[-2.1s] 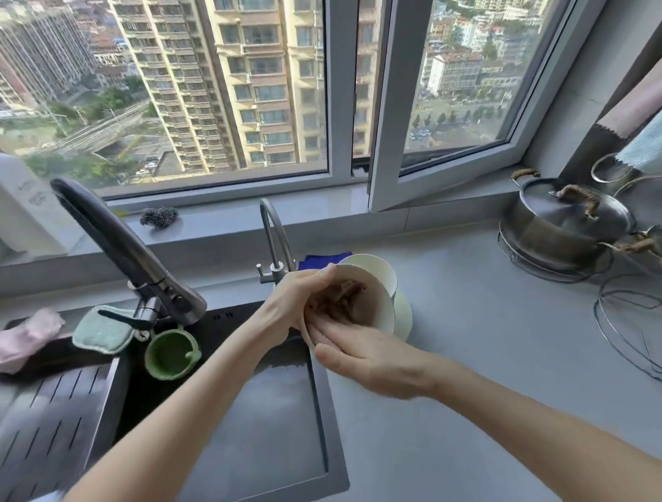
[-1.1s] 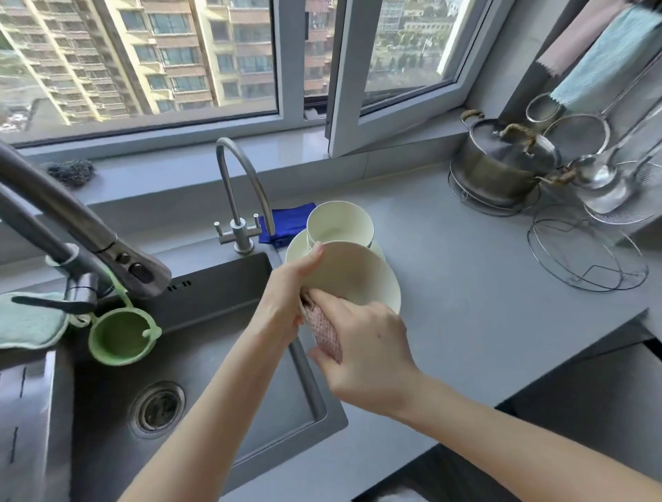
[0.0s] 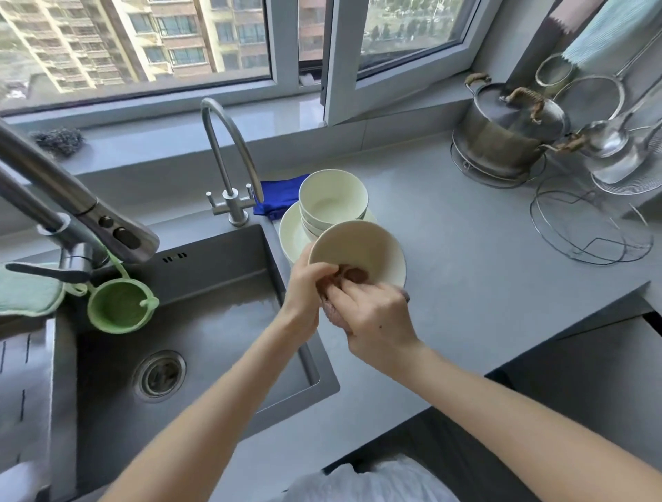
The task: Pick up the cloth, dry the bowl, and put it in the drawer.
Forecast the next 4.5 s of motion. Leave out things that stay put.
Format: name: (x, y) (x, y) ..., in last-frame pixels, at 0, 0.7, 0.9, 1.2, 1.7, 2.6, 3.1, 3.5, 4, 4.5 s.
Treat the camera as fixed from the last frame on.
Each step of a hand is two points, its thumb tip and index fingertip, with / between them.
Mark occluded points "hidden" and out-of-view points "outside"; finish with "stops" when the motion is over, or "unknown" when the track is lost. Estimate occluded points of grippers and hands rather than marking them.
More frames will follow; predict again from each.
pink dish cloth: (346, 279) (338, 275) (363, 252) (429, 198) (381, 230) (420, 179) (422, 178) (406, 190) (426, 208) (654, 392)
cream dimpled bowl: (358, 263) (353, 251) (344, 255) (337, 247) (345, 268) (387, 219) (385, 199) (368, 187) (390, 211) (604, 362)
left hand: (338, 275)/(348, 252) (326, 250)/(344, 242) (331, 246)/(347, 243) (328, 279)/(341, 260) (347, 277)/(369, 286) (391, 197)/(383, 206) (385, 183)/(383, 182) (354, 171)/(371, 174) (381, 190)/(398, 197) (606, 288)/(629, 304)
right hand: (344, 297)/(325, 280) (337, 290)/(324, 278) (361, 273)/(357, 268) (419, 210)/(427, 185) (370, 248)/(345, 210) (392, 154)/(383, 156) (411, 137)/(380, 150) (431, 171)/(434, 153) (401, 241)/(415, 196) outside/(629, 300)

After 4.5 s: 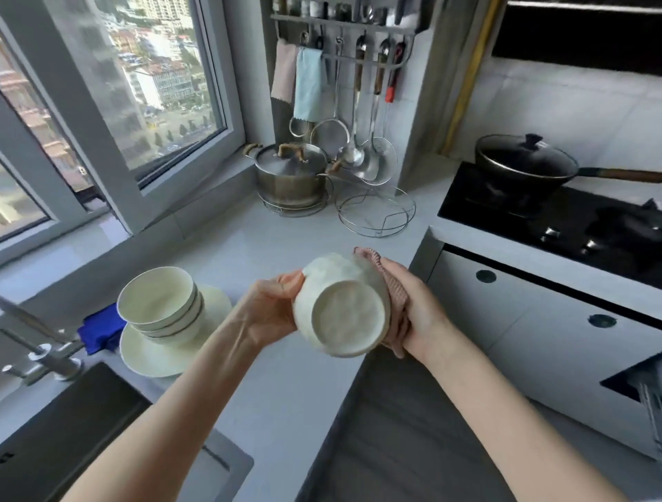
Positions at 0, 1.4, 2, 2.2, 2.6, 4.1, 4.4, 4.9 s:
pink dish cloth: (393, 302) outside outside outside outside outside outside (534, 360)
cream dimpled bowl: (341, 305) outside outside outside outside outside hidden hidden
left hand: (315, 262)/(332, 264) outside outside outside outside outside outside (398, 468)/(394, 456)
right hand: (377, 255)/(355, 257) outside outside outside outside outside outside (518, 339)/(507, 340)

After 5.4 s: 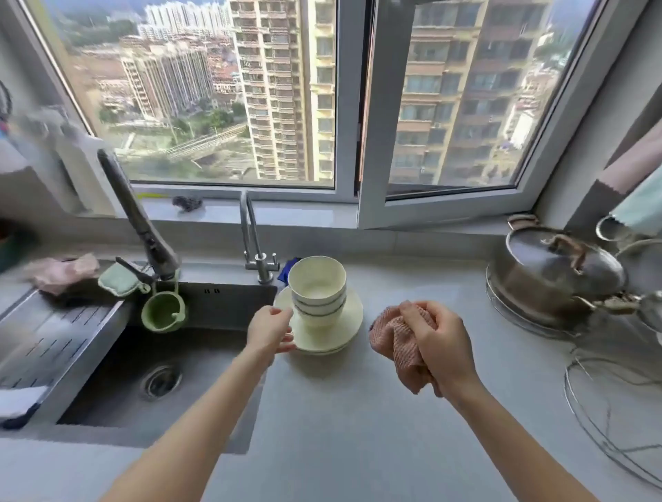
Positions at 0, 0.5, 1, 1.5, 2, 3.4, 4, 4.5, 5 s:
pink dish cloth: (400, 345) (385, 305) (379, 291) (377, 283) (309, 270) (312, 302) (321, 299) (328, 296) (342, 276)
cream dimpled bowl: (318, 279) (318, 279) (317, 271) (317, 272) (295, 277) (322, 294) (337, 281) (332, 282) (320, 303)
left hand: (290, 309)/(289, 317) (288, 289)/(292, 290) (294, 256)/(304, 252) (305, 258)/(316, 237) (301, 233)/(313, 252) (313, 262)/(325, 273) (319, 275)/(329, 263) (314, 286)/(329, 268) (307, 292)/(320, 294)
right hand: (403, 300)/(400, 314) (383, 276)/(381, 284) (381, 263)/(379, 269) (382, 254)/(380, 261) (300, 279)/(297, 265) (302, 318)/(288, 306) (314, 309)/(302, 294) (326, 316)/(308, 304) (333, 288)/(328, 292)

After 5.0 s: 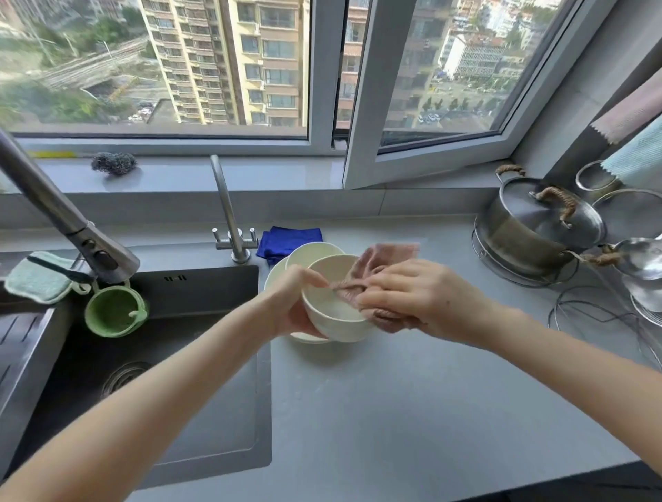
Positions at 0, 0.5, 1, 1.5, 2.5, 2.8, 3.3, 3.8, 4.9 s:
pink dish cloth: (381, 274) (377, 251) (386, 287) (442, 236) (438, 226) (418, 235) (456, 251) (503, 325) hidden
cream dimpled bowl: (339, 298) (346, 252) (342, 284) (400, 263) (401, 239) (392, 258) (409, 265) (467, 337) hidden
left hand: (325, 289)/(334, 285) (344, 288)/(364, 276) (345, 295)/(359, 300) (400, 223)/(393, 245) (387, 216)/(397, 220) (403, 236)/(400, 237) (382, 234)/(396, 249) (479, 302)/(504, 314) unknown
right hand: (375, 292)/(362, 293) (379, 260)/(386, 214) (347, 296)/(359, 248) (429, 189)/(432, 209) (421, 178)/(412, 190) (406, 189)/(410, 199) (460, 209)/(445, 207) (502, 300)/(533, 278) unknown

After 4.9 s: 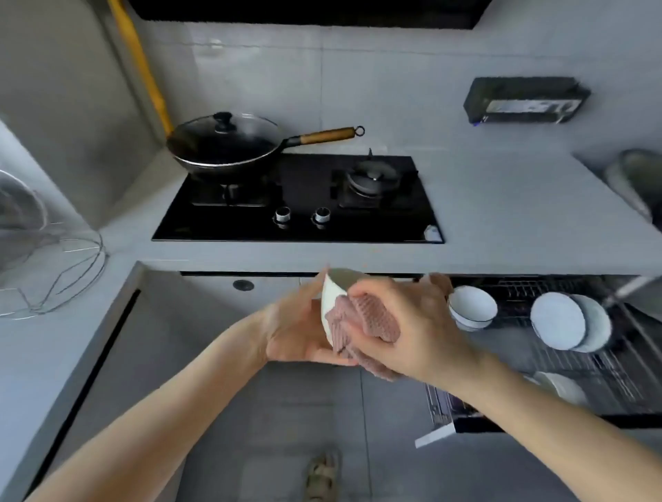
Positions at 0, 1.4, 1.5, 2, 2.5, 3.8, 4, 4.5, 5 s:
pink dish cloth: (362, 326) (577, 302) (593, 309) outside outside (610, 413) (610, 405) (561, 348) outside
cream dimpled bowl: (341, 300) (583, 262) (595, 265) outside outside (581, 379) (582, 377) outside hidden
left hand: (340, 271)/(371, 308) (550, 252)/(539, 269) (549, 257)/(540, 275) (592, 305)/(593, 300) (610, 315)/(601, 307) (552, 364)/(547, 362) (552, 366)/(546, 364) (554, 341)/(533, 343) outside
right hand: (342, 314)/(352, 284) (582, 298)/(534, 291) (592, 305)/(544, 297) outside/(661, 310) outside/(625, 311) (569, 380)/(571, 376) (569, 379)/(565, 367) (539, 321)/(515, 314) outside/(326, 499)

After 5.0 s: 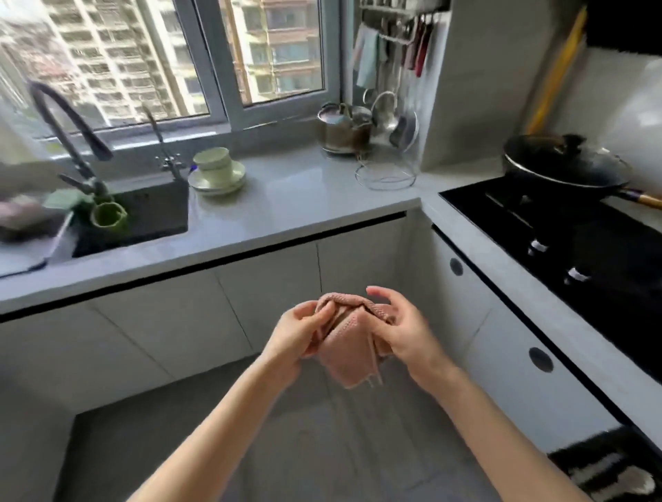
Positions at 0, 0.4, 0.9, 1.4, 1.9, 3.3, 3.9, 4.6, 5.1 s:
pink dish cloth: (350, 340) (278, 220) (264, 149) (246, 147) (243, 150) (205, 138) (228, 136) stops
cream bowl with dark rim: (212, 159) (212, 159) (212, 159) (215, 160) (215, 158) (211, 141) (218, 129) (225, 135) (225, 129)
left hand: (337, 305)/(341, 311) (255, 203)/(260, 214) (210, 169)/(212, 171) (206, 172)/(206, 173) (199, 157)/(205, 157) (196, 124)/(207, 136) (211, 131)/(217, 129) (213, 130)/(222, 140) (212, 127)/(220, 134)
right hand: (352, 316)/(362, 288) (274, 218)/(277, 190) (265, 149)/(262, 137) (245, 146)/(243, 136) (241, 148)/(242, 140) (200, 150)/(187, 141) (226, 146)/(213, 145) stops

